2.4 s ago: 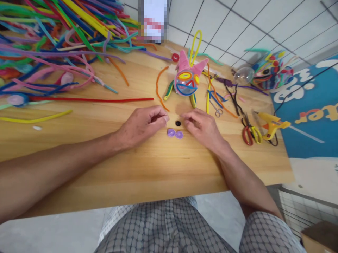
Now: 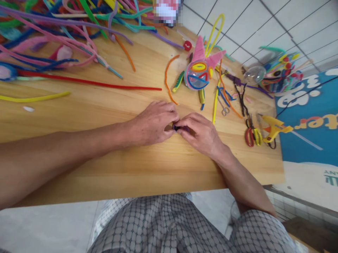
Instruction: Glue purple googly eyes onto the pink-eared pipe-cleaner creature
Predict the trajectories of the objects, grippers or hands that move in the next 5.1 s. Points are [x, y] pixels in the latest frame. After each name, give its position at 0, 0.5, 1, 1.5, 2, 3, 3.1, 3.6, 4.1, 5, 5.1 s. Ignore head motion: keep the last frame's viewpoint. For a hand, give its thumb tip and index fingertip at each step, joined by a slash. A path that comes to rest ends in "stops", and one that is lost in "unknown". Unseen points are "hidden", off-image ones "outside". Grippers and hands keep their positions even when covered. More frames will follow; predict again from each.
right hand: [178, 128]/[174, 129] [179, 130]/[176, 128] [181, 130]/[178, 128] [181, 131]/[180, 129] [180, 130]/[180, 129] [182, 128]/[176, 130] [182, 128]/[177, 130] [186, 125]/[184, 128] [180, 129]/[179, 128] stops

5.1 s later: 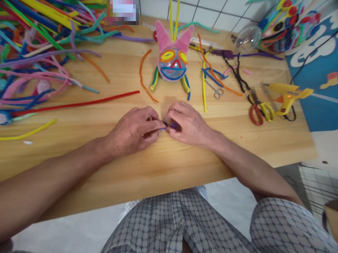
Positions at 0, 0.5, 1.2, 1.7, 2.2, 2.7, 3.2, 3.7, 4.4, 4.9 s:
small black pipe-cleaner coil: [166, 124] [166, 124] [164, 125] [164, 125] [166, 124] [161, 119] [142, 95] [157, 119] stops
purple pipe-cleaner coil: [164, 129] [164, 128] [163, 127] [163, 126] [165, 124] [159, 118] [141, 94] [156, 120] stops
purple pipe-cleaner coil: [175, 126] [175, 126] [175, 126] [175, 126] [175, 126] [175, 126] [175, 126] [173, 125] [178, 125] [189, 118]
left hand: [157, 129]/[165, 129] [158, 129]/[165, 129] [157, 124]/[163, 121] [156, 122]/[161, 115] [164, 125]/[164, 118] [163, 123]/[158, 123] [145, 101]/[139, 101] [148, 112]/[147, 107] [179, 126]/[170, 129] [187, 122]/[175, 122]
right hand: [167, 126]/[167, 125] [168, 126]/[166, 125] [166, 126]/[166, 126] [164, 127]/[164, 125] [165, 127]/[162, 121] [165, 126]/[163, 117] [188, 91]/[190, 97] [176, 126]/[173, 125] [176, 120]/[179, 124] [216, 78]/[219, 85]

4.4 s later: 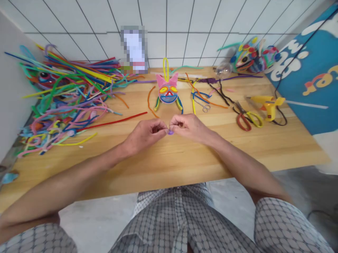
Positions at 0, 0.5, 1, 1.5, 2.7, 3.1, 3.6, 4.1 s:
purple pipe-cleaner coil: [171, 131] [176, 125] [183, 126] [177, 132] stops
black pipe cleaner: [232, 104] [232, 104] [232, 104] [232, 104] [232, 104] [232, 104] [231, 105] [242, 103]
left hand: [170, 131]/[166, 134] [174, 128]/[168, 129] [175, 125]/[171, 127] [126, 88]/[120, 93] [177, 147]/[181, 140] [176, 148]/[181, 141] [177, 158]/[178, 163] [178, 158]/[178, 163]
right hand: [170, 128]/[173, 131] [197, 99]/[200, 103] [182, 124]/[184, 123] [179, 131]/[179, 131] [185, 125]/[183, 125] [192, 120]/[186, 121] [236, 106]/[236, 108] [253, 93]/[257, 98]

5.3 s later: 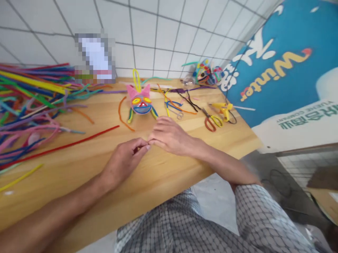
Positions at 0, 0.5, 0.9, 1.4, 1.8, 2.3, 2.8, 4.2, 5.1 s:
black pipe cleaner: hidden hidden hidden hidden [148, 114] [147, 110] [147, 114] [170, 131] [163, 125]
left hand: [150, 146]/[148, 152] [141, 129]/[139, 130] [145, 120]/[145, 121] [144, 119]/[146, 122] [144, 116]/[146, 121] [145, 112]/[145, 116] [145, 115]/[143, 119] [149, 122]/[147, 125] [156, 107]/[149, 113]
right hand: [148, 141]/[151, 142] [141, 121]/[143, 123] [149, 112]/[151, 117] [149, 112]/[152, 117] [151, 112]/[153, 116] [149, 112]/[153, 117] [149, 118]/[153, 121] [149, 123]/[156, 126] [149, 109]/[158, 117]

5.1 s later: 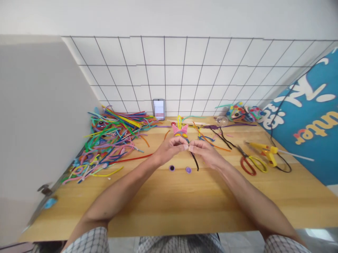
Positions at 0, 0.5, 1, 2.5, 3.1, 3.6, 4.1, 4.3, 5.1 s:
black pipe cleaner: [195, 160] [213, 158] [205, 157] [204, 155] [201, 153] [197, 155] [201, 157] [197, 154] [203, 156]
left hand: [192, 148]/[186, 149] [204, 147]/[196, 147] [200, 142]/[193, 145] [199, 144]/[193, 144] [197, 140]/[191, 142] [197, 140]/[191, 143] [199, 143]/[193, 145] [197, 140]/[191, 144] [200, 146]/[194, 146]
right hand: [187, 147]/[192, 152] [197, 146]/[203, 151] [195, 143]/[200, 149] [193, 142]/[197, 148] [193, 142]/[197, 147] [191, 143]/[195, 148] [193, 146]/[196, 149] [192, 143]/[196, 147] [194, 145]/[199, 150]

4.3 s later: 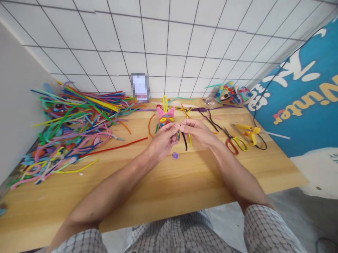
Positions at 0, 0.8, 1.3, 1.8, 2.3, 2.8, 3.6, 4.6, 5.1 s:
black pipe cleaner: [184, 140] [191, 142] [187, 140] [187, 140] [185, 141] [186, 138] [188, 142] [181, 137] [184, 138]
left hand: [184, 124]/[178, 129] [187, 131]/[181, 130] [185, 124]/[179, 129] [186, 126]/[179, 129] [183, 126]/[178, 128] [185, 125]/[178, 127] [185, 129]/[179, 129] [183, 123]/[177, 128] [184, 127]/[177, 129]

